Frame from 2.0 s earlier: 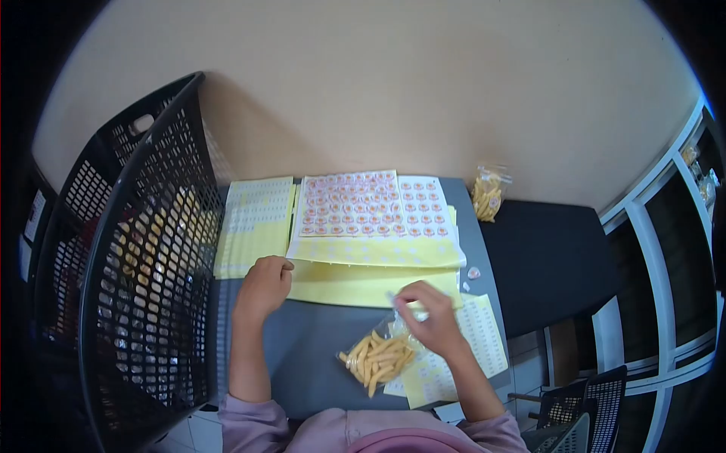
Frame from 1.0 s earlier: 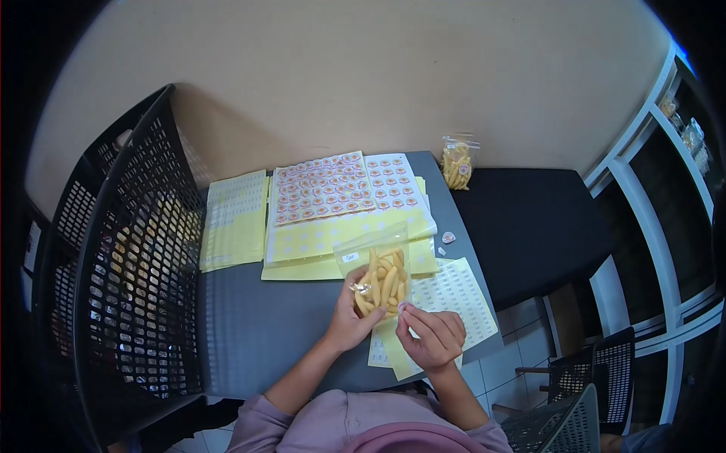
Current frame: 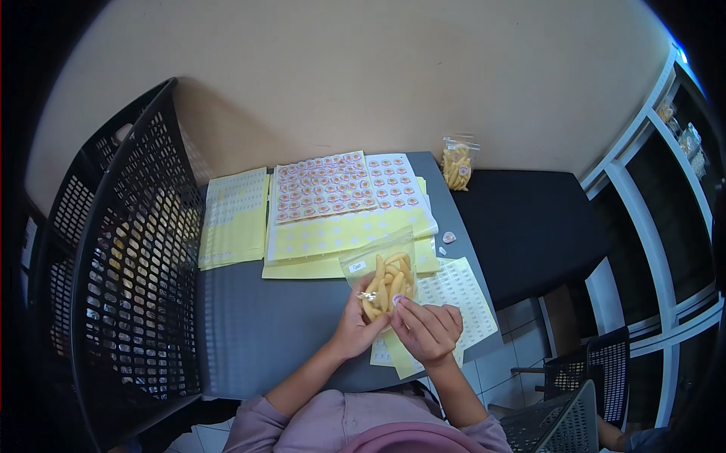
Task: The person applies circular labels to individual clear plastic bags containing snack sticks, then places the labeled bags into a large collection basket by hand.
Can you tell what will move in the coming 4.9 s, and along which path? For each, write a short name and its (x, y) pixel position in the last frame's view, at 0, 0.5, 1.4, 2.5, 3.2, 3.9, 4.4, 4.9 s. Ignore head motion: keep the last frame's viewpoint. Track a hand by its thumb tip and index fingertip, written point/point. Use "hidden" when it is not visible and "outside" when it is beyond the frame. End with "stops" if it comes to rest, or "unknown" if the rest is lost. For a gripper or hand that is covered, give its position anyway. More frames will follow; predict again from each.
clear bag of yellow snack sticks: (382, 282) (382, 281) (390, 287) (483, 168) (456, 171) (548, 241) (570, 354) (566, 431)
clear bag of yellow snack sticks: (457, 165) (457, 165) (457, 165) (457, 165) (457, 151) (564, 239) (584, 355) (562, 445)
round pink sticker: (399, 300) (395, 296) (394, 294) (485, 178) (453, 182) (546, 252) (559, 364) hidden
left hand: (388, 314)/(378, 273) (386, 316)/(374, 274) (384, 314)/(374, 274) (380, 296)/(354, 255) (374, 294)/(368, 265) (387, 319)/(396, 292) (388, 314)/(394, 297) (387, 314)/(393, 299)
right hand: (401, 310)/(402, 305) (397, 308)/(397, 302) (384, 320)/(400, 280) (483, 179)/(483, 175) (447, 173)/(459, 154) (551, 242)/(559, 234) (572, 358)/(576, 355) (574, 440)/(573, 435)

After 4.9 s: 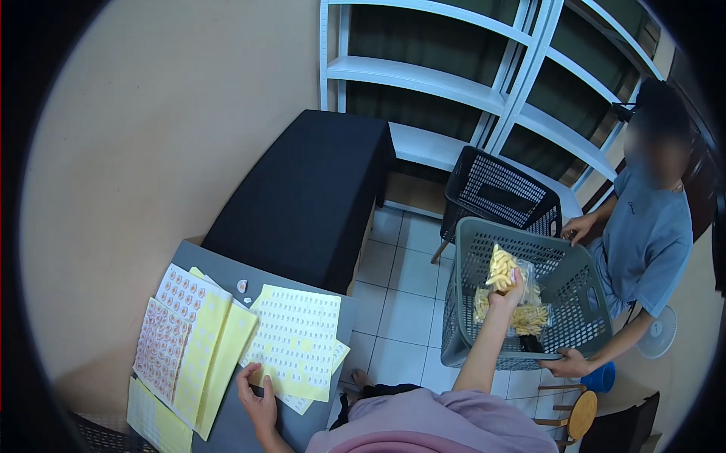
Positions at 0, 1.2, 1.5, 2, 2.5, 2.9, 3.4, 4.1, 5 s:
left hand: (266, 381)/(255, 369) (251, 412)/(243, 404) outside outside outside unknown
right hand: (518, 266)/(513, 261) (258, 425)/(264, 423) outside unknown

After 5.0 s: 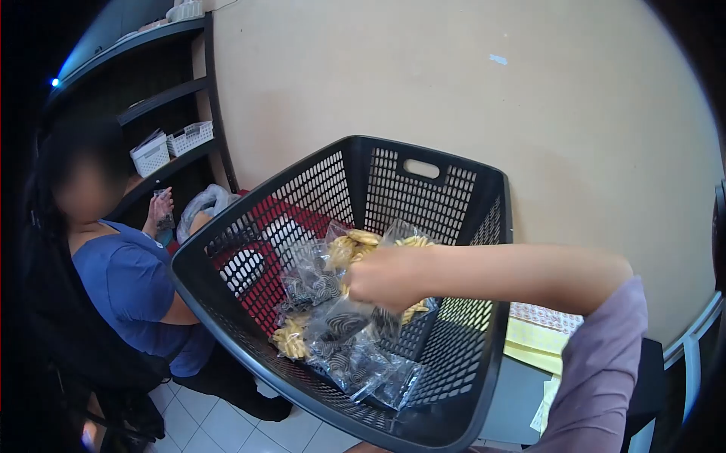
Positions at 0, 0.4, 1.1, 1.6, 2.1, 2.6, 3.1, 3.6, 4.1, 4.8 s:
clear bag of dark spiral snacks: (354, 323) (302, 324) (302, 324) (302, 324) hidden hidden hidden hidden hidden hidden
clear bag of yellow snack sticks: (415, 308) (415, 308) (415, 310) (394, 165) (521, 389) (487, 366) (521, 364) (535, 372) (533, 379) (533, 381)
clear bag of yellow snack sticks: hidden hidden (393, 317) (417, 182) (521, 394) (490, 356) (481, 348) stops
left hand: (383, 436)/(385, 416) (363, 433)/(370, 414) (362, 429)/(376, 412) (386, 431)/(401, 414) (515, 410)/(517, 377) (499, 378)/(481, 360) (527, 367)/(521, 353) (552, 354)/(551, 346) (555, 354)/(552, 345) (555, 356)/(551, 339)
right hand: (385, 291)/(374, 293) (354, 262)/(341, 252) (406, 317)/(394, 297) (412, 172)/(398, 142) (549, 389)/(544, 366) (539, 378)/(555, 351) (557, 367)/(556, 354) (559, 351)/(557, 348) (558, 354)/(557, 352) (557, 357)/(558, 355)

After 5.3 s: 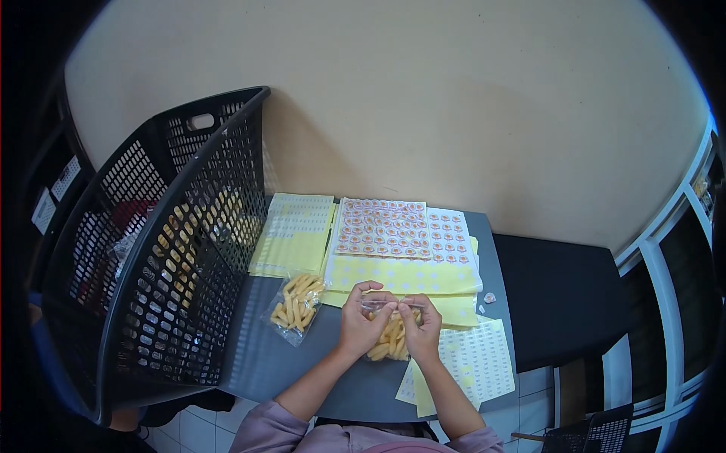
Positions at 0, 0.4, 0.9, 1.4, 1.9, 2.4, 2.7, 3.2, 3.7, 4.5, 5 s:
clear bag of yellow snack sticks: (390, 333) (392, 334) (398, 327) (387, 326) (394, 313) (354, 294) (370, 317) (386, 332) (387, 338) (408, 363) (408, 367)
left hand: (393, 305)/(379, 286) (392, 305)/(379, 282) (377, 298)/(370, 263) (369, 286)/(351, 254) (397, 314)/(393, 290) (347, 276)/(376, 276) (369, 299)/(389, 303) (387, 311)/(407, 314) (389, 316)/(410, 323) (412, 341)/(428, 339) (414, 341)/(426, 340)
right hand: (401, 305)/(402, 305) (407, 302)/(403, 303) (423, 297)/(414, 296) (417, 297)/(406, 293) (440, 283)/(426, 272) (544, 295)/(547, 287) (461, 352)/(476, 335) (423, 406)/(452, 384) (421, 372)/(450, 352) (436, 372)/(442, 366) (441, 369)/(443, 367)

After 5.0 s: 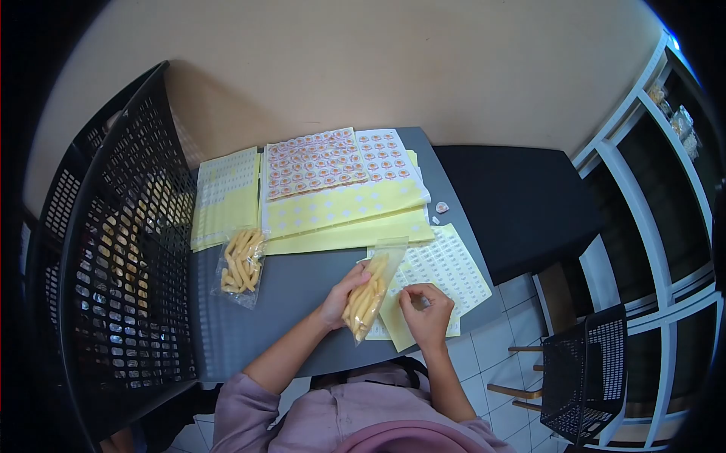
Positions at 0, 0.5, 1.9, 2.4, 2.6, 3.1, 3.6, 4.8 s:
clear bag of yellow snack sticks: (368, 298) (355, 287) (333, 247) (342, 256) (337, 247) (280, 242) (261, 242) (232, 246)
large yellow-backed sheet of round stickers: (343, 189) (343, 189) (343, 189) (343, 189) (343, 189) (343, 189) (341, 180) (328, 140)
yellow sheet of small white labels: (410, 304) (391, 301) stops
small white label: (403, 289) (408, 290) (315, 243) (322, 248) (307, 234) hidden hidden hidden
left hand: (365, 267)/(380, 265) (351, 258)/(361, 252) (354, 270)/(324, 238) (355, 270)/(326, 237) (344, 257)/(315, 231) (265, 232)/(285, 217) (244, 232)/(265, 220) (216, 230)/(242, 228)
right hand: (406, 293)/(407, 291) (410, 291)/(412, 290) (304, 277)/(313, 253) (359, 248)/(366, 221) (454, 205)/(453, 203) (371, 186)/(377, 174) (352, 182)/(351, 177) (366, 163)/(339, 149)

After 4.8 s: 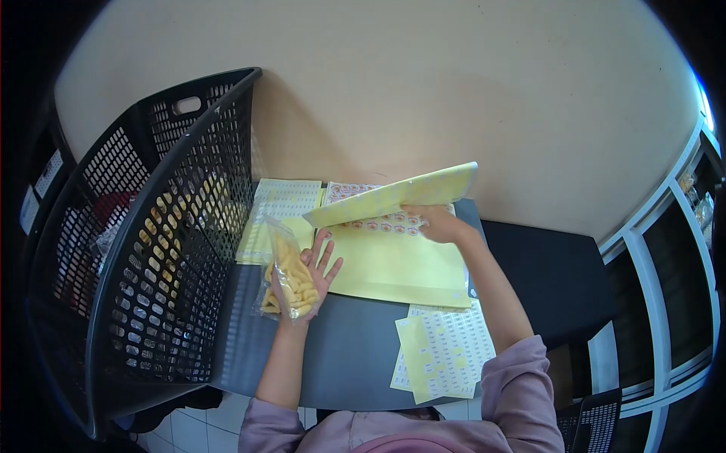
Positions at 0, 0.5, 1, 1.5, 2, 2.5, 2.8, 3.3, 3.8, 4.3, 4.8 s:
clear bag of yellow snack sticks: (292, 275) (293, 269) (300, 269) (305, 267) (307, 269) (307, 268) (311, 268) (373, 300) (377, 302) (382, 298) (390, 300)
large yellow-backed sheet of round stickers: (391, 195) (396, 219) (394, 228) (395, 221) (393, 223) (393, 224) (395, 231) (394, 245) stops
round pink sticker: hidden hidden hidden hidden hidden hidden (326, 231) (397, 286) (379, 298) (383, 293) (389, 299)
small white label: hidden hidden hidden hidden hidden hidden hidden (361, 258) (365, 263) (368, 261) (374, 266)
left hand: (279, 256)/(305, 262) (275, 253)/(297, 256) (281, 253)/(304, 258) (282, 250)/(307, 254) (284, 250)/(307, 254) (284, 250)/(310, 253) (287, 249)/(311, 246) (360, 271)/(361, 267) (365, 276)/(373, 272) (383, 293)/(379, 269) (391, 302)/(385, 270)
right hand: (425, 228)/(403, 209) (332, 237)/(334, 227) (323, 235)/(336, 226) (328, 233)/(335, 225) (328, 231)/(331, 232) (327, 224)/(328, 230) (320, 233)/(323, 235) (403, 283)/(403, 283) (387, 294)/(391, 293) (390, 295)/(399, 283) (396, 298)/(446, 265)

